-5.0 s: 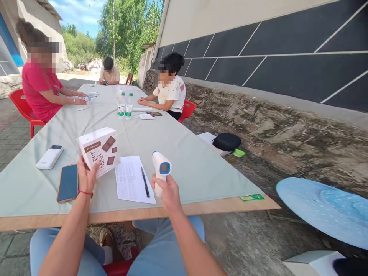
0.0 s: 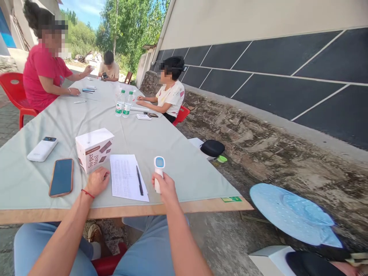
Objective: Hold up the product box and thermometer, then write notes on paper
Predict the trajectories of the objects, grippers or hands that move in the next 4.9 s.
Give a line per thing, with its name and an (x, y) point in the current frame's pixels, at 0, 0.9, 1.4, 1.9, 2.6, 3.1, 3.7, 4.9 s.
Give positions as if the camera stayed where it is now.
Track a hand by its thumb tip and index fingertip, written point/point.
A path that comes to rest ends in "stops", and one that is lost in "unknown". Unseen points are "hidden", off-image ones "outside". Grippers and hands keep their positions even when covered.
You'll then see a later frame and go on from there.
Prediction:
white and blue infrared thermometer: (159, 170) (169, 174) stops
black pen: (139, 180) (143, 181) (157, 177) (165, 182) (153, 176) (149, 178) stops
left hand: (107, 176)/(110, 176) (114, 179)/(114, 173) (75, 188)/(90, 183) (83, 243)/(86, 236) (102, 226)/(103, 219) (130, 193)/(131, 185) stops
right hand: (153, 172)/(154, 178) (143, 175)/(139, 168) (150, 170)/(150, 168) (149, 173)/(150, 172) (138, 174)/(139, 175) (136, 176)/(136, 178) stops

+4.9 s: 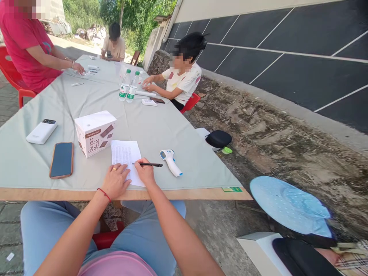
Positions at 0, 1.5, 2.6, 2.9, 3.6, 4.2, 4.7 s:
white and brown Super Meal box: (95, 133) (95, 133) (91, 133) (110, 145) (113, 147) stops
white and blue infrared thermometer: (170, 162) (170, 162) (166, 155) (153, 155) (124, 154) stops
left hand: (130, 180)/(130, 172) (128, 180)/(129, 174) (96, 147)/(83, 141) (105, 154)/(98, 147) (108, 158)/(102, 147) stops
right hand: (137, 163)/(137, 165) (147, 160)/(139, 154) (166, 162)/(169, 157) (146, 162)/(144, 163) (120, 160)/(119, 165) stops

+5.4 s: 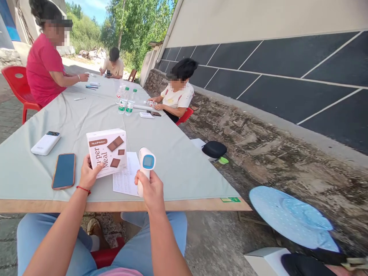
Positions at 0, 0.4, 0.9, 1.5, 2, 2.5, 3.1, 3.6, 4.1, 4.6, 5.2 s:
white and brown Super Meal box: (108, 153) (91, 144) (93, 143) (95, 147) stops
white and blue infrared thermometer: (146, 166) (158, 168) (166, 166) (170, 174) stops
black pen: (149, 178) (149, 178) (149, 178) (150, 171) (151, 178) (148, 171) stops
left hand: (103, 163)/(94, 154) (98, 159)/(78, 152) (98, 162)/(83, 151) (131, 194)/(130, 174) stops
right hand: (138, 172)/(137, 177) (150, 173)/(148, 180) (164, 173)/(169, 167) (150, 174)/(148, 168) (144, 169)/(139, 169) (136, 173)/(137, 173) stops

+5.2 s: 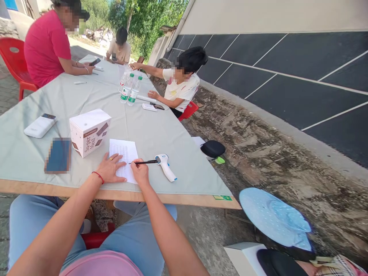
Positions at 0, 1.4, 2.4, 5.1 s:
white and brown Super Meal box: (90, 133) (90, 133) (90, 128) (113, 147)
white and blue infrared thermometer: (166, 166) (166, 166) (162, 161) (130, 155)
left hand: (126, 181)/(126, 165) (125, 181)/(126, 164) (94, 146)/(74, 134) (106, 156)/(99, 148)
right hand: (133, 163)/(133, 164) (134, 163)/(134, 164) (157, 161)/(159, 153) (126, 159)/(124, 167)

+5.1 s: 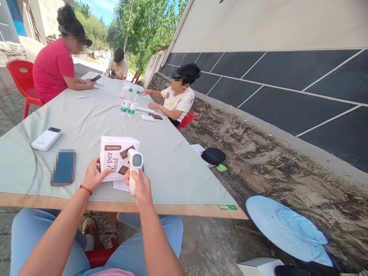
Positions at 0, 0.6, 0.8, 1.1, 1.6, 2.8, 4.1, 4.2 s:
white and brown Super Meal box: (118, 158) (106, 149) (103, 146) (95, 141) stops
white and blue infrared thermometer: (135, 166) (153, 170) (156, 171) (165, 167) (171, 177) stops
right hand: (131, 170)/(129, 178) (146, 176)/(144, 176) (149, 177)/(145, 176) (160, 173)/(166, 169) (150, 172)/(152, 169) (136, 174)/(135, 174) stops

